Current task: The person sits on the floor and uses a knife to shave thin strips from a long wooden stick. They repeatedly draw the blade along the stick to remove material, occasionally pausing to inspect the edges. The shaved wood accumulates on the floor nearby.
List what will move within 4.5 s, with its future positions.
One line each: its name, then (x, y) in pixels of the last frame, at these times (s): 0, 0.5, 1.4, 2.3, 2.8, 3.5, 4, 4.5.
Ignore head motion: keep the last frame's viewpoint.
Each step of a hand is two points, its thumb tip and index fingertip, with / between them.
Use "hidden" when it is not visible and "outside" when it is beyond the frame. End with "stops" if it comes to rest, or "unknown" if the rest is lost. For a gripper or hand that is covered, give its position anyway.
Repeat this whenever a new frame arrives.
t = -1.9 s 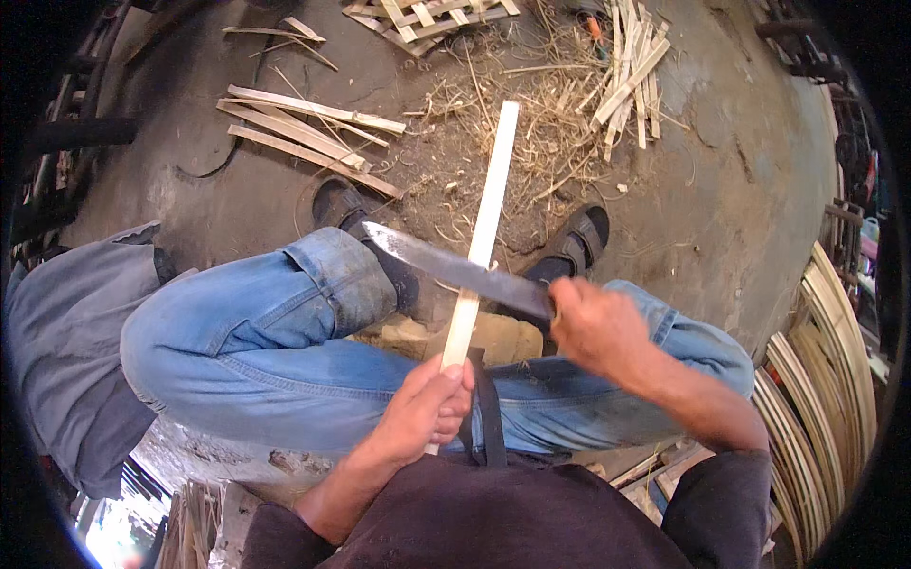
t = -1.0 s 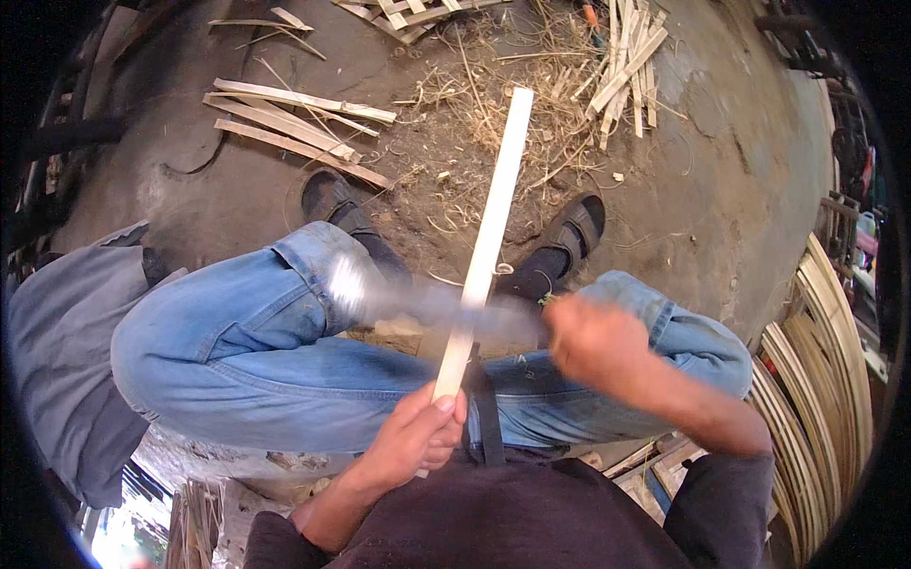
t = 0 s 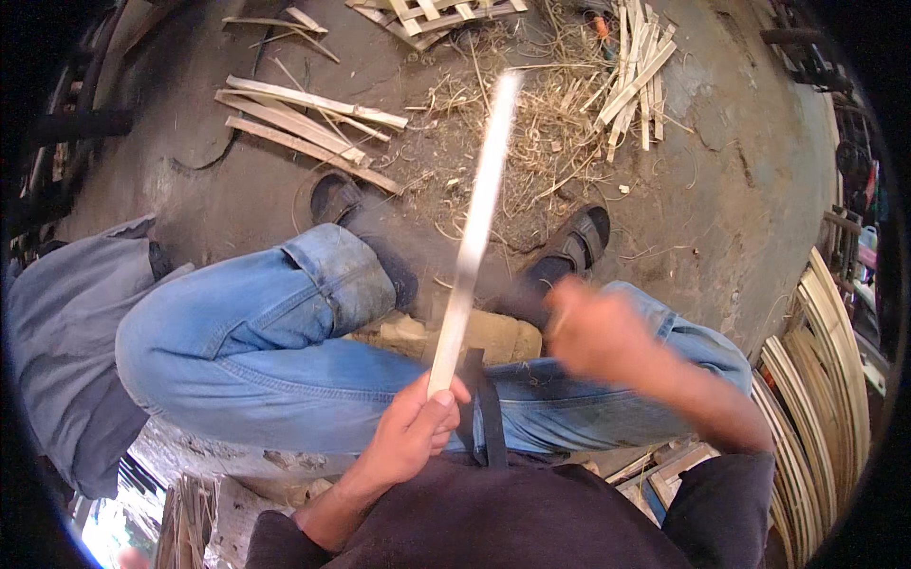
large knife with wooden handle: (491, 284) (594, 163) (469, 377) (481, 299) (505, 257) (536, 231) (543, 212) (598, 186)
long pale bamboo strip: (471, 259) (506, 274) (472, 281) (469, 275) (495, 256) (502, 257) (501, 258) (513, 271)
left hand: (449, 391)/(458, 407) (452, 413)/(468, 415) (445, 382)/(452, 409) (454, 400)/(466, 376) (459, 388)/(456, 340) (462, 394)/(459, 348) (445, 399)/(460, 366) (447, 401)/(478, 390)
right hand: (567, 323)/(569, 306) (608, 221)/(619, 202) (544, 368)/(552, 351) (554, 326)/(565, 313) (575, 315)/(578, 293) (601, 277)/(602, 267) (612, 238)/(616, 232) (556, 243)/(570, 234)

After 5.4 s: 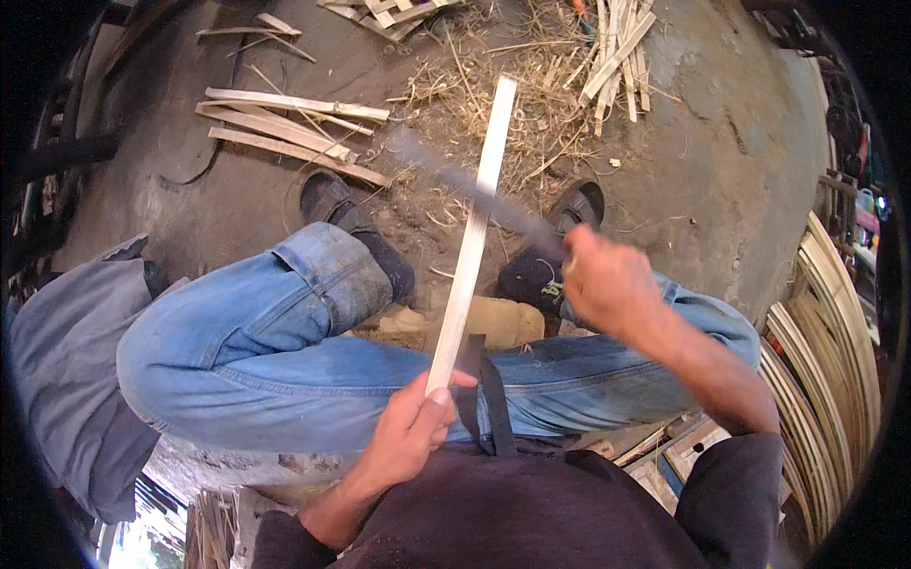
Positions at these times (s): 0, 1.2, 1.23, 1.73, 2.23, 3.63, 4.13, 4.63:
large knife with wooden handle: (512, 216) (573, 182) (569, 178) (462, 297) (475, 265) (489, 277) (528, 195) (562, 133)
long pale bamboo strip: (470, 259) (516, 278) (514, 274) (464, 273) (459, 289) (456, 299) (466, 303) (487, 284)
left hand: (448, 390)/(469, 383) (463, 423)/(486, 427) (468, 425)/(491, 428) (451, 364)/(471, 376) (458, 366)/(468, 382) (445, 384)/(448, 408) (447, 406)/(448, 431) (475, 392)/(502, 386)
right hand: (570, 281)/(577, 271) (530, 237)/(538, 221) (522, 234)/(529, 218) (538, 319)/(551, 303) (550, 286)/(557, 273) (570, 289)/(576, 275) (594, 238)/(600, 223) (520, 173)/(525, 168)

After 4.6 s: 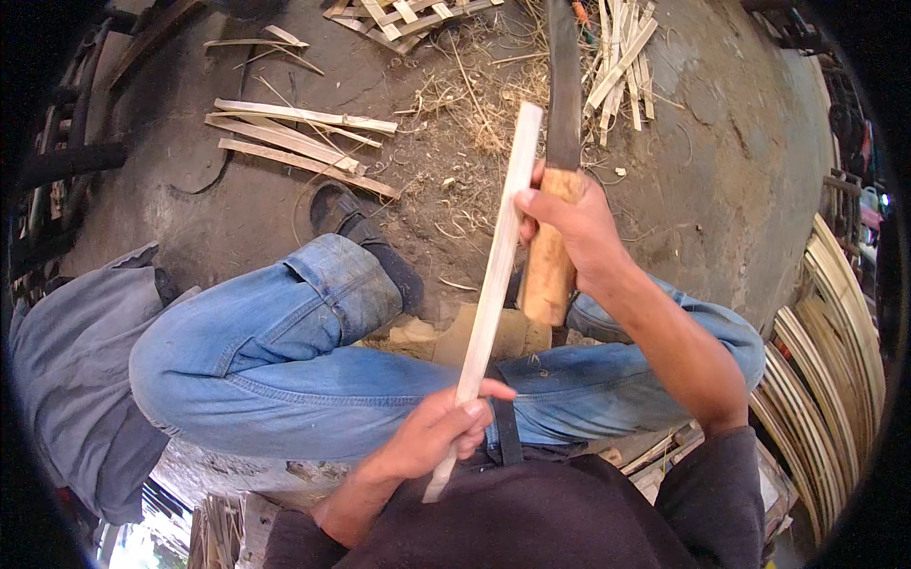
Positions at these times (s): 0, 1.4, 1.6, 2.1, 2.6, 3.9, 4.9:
large knife with wooden handle: (564, 145) (597, 127) (494, 333) (477, 363) (573, 218) (550, 157) (475, 258)
long pale bamboo strip: (492, 296) (497, 261) (470, 277) (476, 265) (497, 247) (467, 277) (447, 314)
left hand: (481, 401)/(508, 396) (452, 407)/(467, 385) (451, 390)/(456, 367) (439, 374)/(458, 361) (430, 388)/(443, 362) (432, 405)/(453, 416) (444, 389)/(459, 396)
right hand: (523, 187)/(529, 181) (638, 191)/(639, 181) (571, 331)/(574, 320) (560, 337)/(561, 326) (592, 257)/(604, 247) (565, 223)/(581, 206) (550, 302)/(557, 293)

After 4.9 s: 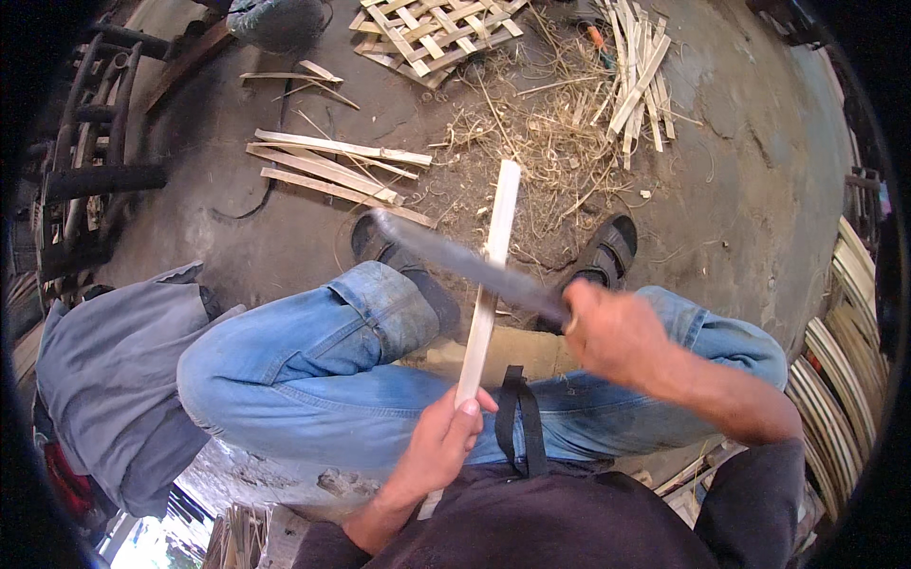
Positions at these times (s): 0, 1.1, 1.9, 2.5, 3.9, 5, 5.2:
large knife with wooden handle: (505, 283) (514, 277) (576, 214) (498, 370) (538, 263) (611, 219) (603, 165)
long pale bamboo strip: (480, 334) (472, 334) (484, 301) (469, 298) (474, 336) (494, 337) (510, 342)
left hand: (475, 403)/(489, 410) (458, 400)/(475, 428) (469, 435)/(467, 410) (442, 394)/(468, 395) (456, 414)/(477, 413) (455, 426)/(473, 442) (471, 424)/(484, 421)
right hand: (575, 323)/(581, 314) (587, 318)/(589, 307) (535, 281)/(560, 239) (567, 351)/(568, 341) (604, 276)/(611, 268) (589, 251)/(601, 239) (553, 232)/(568, 223)

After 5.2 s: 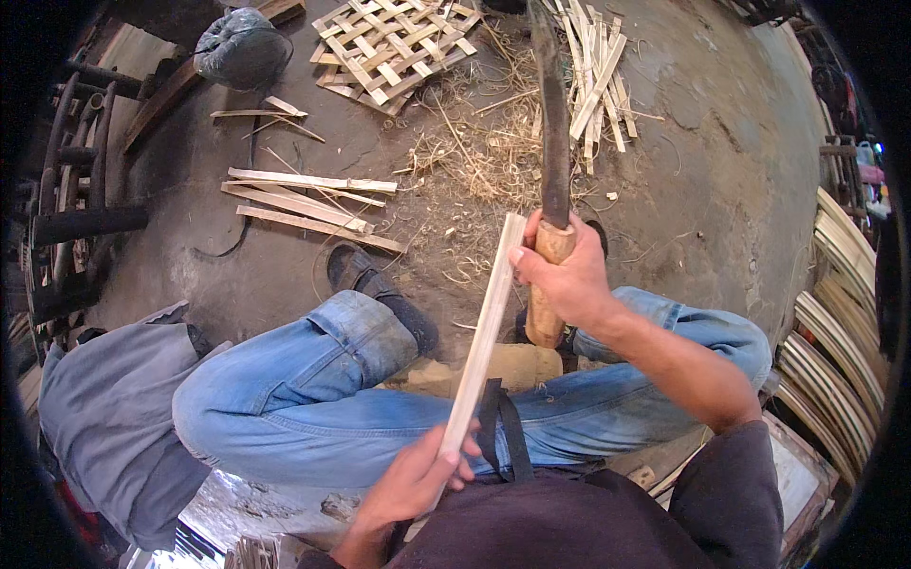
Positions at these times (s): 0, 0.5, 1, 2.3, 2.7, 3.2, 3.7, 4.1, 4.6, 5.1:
large knife with wooden handle: (555, 178) (497, 264) (488, 295) (504, 259) (485, 326) (473, 296) (514, 221) (486, 255) (464, 329) (447, 337)
long pale bamboo strip: (480, 358) (445, 360) (439, 363) (436, 360) (462, 350) (432, 357) (428, 376) (422, 376) (422, 370) (420, 348)
left hand: (451, 439)/(466, 436) (431, 422)/(454, 421) (432, 416)/(453, 416) (434, 403)/(458, 393) (460, 365)/(473, 352) (431, 378)/(448, 377) (426, 399)/(446, 414) (425, 403)/(440, 408) (420, 392)/(441, 389) (423, 370)/(441, 367)
right hand: (512, 249)/(526, 238) (547, 324)/(552, 314) (560, 316)/(564, 305) (572, 268)/(578, 261) (555, 315)/(558, 305) (540, 319)/(544, 304) (558, 290)/(560, 267) (544, 314)/(552, 299) (535, 321)/(541, 313) (527, 338)/(529, 326)

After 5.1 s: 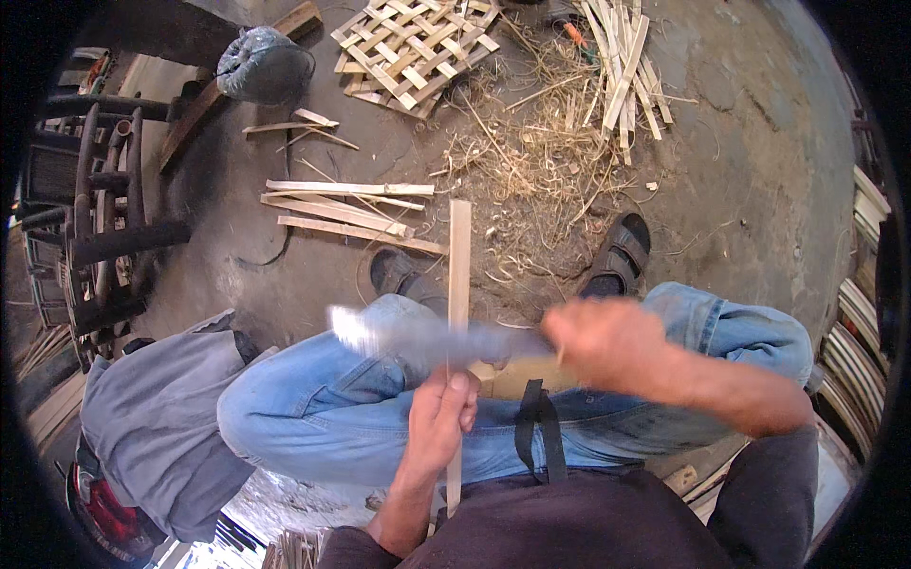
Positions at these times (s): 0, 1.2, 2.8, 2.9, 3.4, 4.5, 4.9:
large knife with wooden handle: (484, 341) (508, 260) (618, 233) (607, 236) (605, 233) (622, 199) (610, 231)
bamboo strip with a knot: (350, 188) (350, 188) (357, 188) (349, 191) (260, 75) (556, 107) (581, 270)
left hand: (459, 375)/(479, 371) (451, 374)/(483, 371) (416, 205)/(418, 186) (416, 209)/(418, 195) (268, 63)/(281, 61) (539, 151)/(553, 162) (572, 311)/(556, 271)
right hand: (563, 341)/(566, 329) (580, 269)/(584, 252) (610, 292)/(617, 277) (605, 295)/(611, 283) (598, 287)/(606, 273) (584, 266)/(598, 251) (575, 273)/(583, 265)

